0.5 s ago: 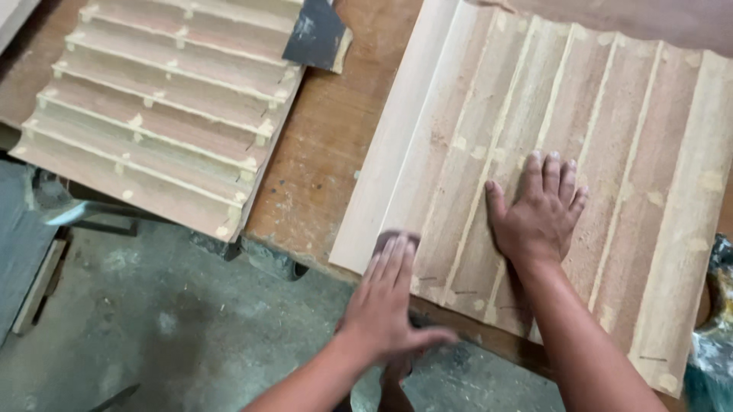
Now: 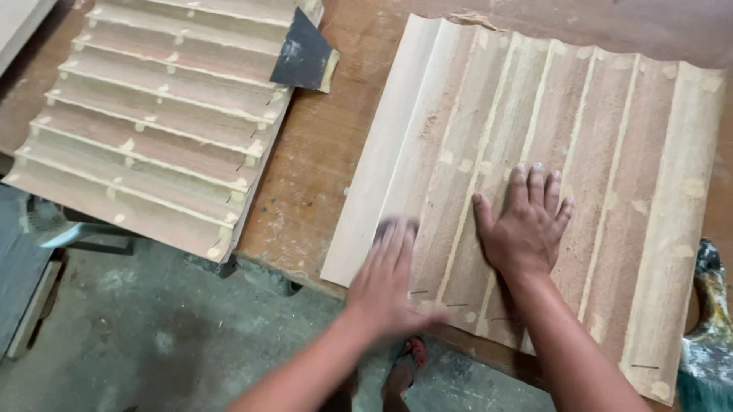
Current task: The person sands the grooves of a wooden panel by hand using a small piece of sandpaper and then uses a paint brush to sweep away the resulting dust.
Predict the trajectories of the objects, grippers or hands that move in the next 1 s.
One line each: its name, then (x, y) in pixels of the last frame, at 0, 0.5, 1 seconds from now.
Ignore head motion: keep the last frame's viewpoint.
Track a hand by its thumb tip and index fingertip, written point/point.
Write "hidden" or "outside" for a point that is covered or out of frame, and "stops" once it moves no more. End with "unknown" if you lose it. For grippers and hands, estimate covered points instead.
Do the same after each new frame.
small dark piece of sandpaper: (396, 229) (400, 234) (410, 180)
left hand: (460, 315)/(414, 221) (458, 328)/(414, 228) (474, 261)/(425, 168)

